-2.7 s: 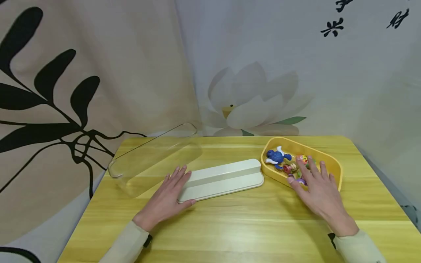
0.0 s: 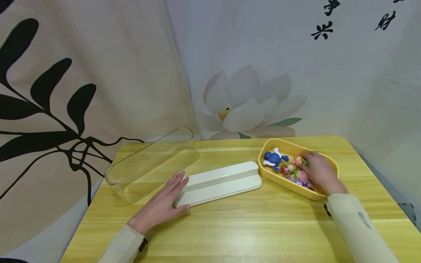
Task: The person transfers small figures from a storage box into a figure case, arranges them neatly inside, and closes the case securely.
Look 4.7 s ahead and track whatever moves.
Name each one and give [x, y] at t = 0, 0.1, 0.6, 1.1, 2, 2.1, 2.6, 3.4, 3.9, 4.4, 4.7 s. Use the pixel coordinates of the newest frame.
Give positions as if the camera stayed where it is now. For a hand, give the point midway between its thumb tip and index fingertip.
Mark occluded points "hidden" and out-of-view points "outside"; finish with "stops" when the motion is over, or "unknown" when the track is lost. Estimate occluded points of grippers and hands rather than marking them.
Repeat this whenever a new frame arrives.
pink and green figure: [302, 161] [302, 162] [302, 159] [293, 158] [216, 181] [210, 183] [190, 191] [183, 195] [185, 193] stops
right hand: [294, 159] [293, 160] [297, 157] [288, 158] [209, 183] [203, 184] [183, 193] [178, 194] [179, 192] [192, 187] [215, 176]

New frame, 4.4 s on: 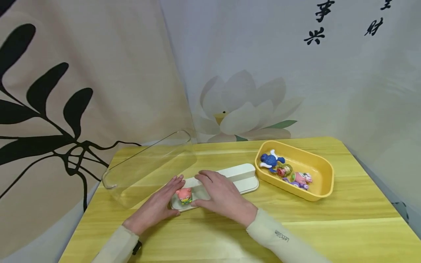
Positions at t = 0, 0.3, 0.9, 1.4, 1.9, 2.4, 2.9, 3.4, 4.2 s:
pink figure with white and green hat: [302, 178] [302, 178] [302, 178] [302, 178] [302, 178] [302, 178] [301, 172] [301, 172] [303, 169]
right hand: [190, 189] [212, 178] [251, 170] [276, 164] [292, 164] [292, 173] [292, 169] [292, 164] [294, 169]

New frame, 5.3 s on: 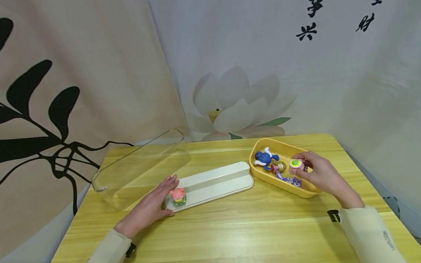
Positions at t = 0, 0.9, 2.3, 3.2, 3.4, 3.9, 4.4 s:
pink figure with white and green hat: [297, 166] [290, 165] [242, 180] [203, 191] [200, 191] [195, 192] [195, 192]
right hand: [287, 166] [282, 164] [233, 182] [196, 193] [193, 193] [189, 193] [189, 192]

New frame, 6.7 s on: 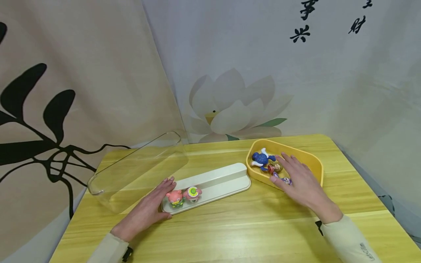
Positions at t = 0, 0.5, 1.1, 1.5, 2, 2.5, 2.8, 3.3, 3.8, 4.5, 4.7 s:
purple rabbit figure: [286, 180] [286, 180] [286, 180] [286, 180] [280, 176] [279, 175] [279, 176] [277, 173] [285, 170] [282, 160] [277, 159]
right hand: [269, 167] [277, 167] [276, 171] [278, 173] [279, 177] [278, 179] [278, 181] [281, 179] [283, 175] [283, 165] [280, 165]

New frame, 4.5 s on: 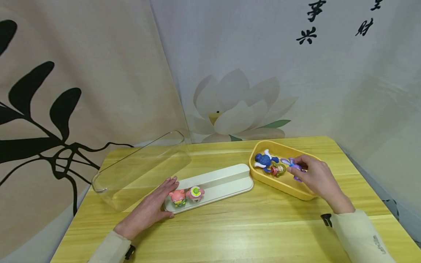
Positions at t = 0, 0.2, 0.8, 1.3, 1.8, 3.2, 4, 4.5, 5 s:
purple rabbit figure: [295, 167] [292, 166] [279, 167] [270, 168] [256, 171] [218, 184] [214, 186] [211, 188] [210, 188]
right hand: [286, 167] [284, 166] [272, 169] [264, 168] [249, 171] [213, 184] [209, 185] stops

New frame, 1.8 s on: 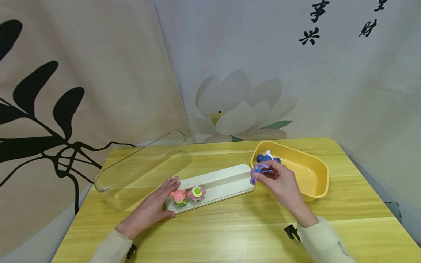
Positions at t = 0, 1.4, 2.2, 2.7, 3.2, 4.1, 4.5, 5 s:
purple rabbit figure: [258, 172] [220, 184] [216, 186] [212, 188] stops
right hand: [251, 171] [214, 184] [210, 185] [210, 186] [209, 184] [229, 172] [245, 166] [263, 160]

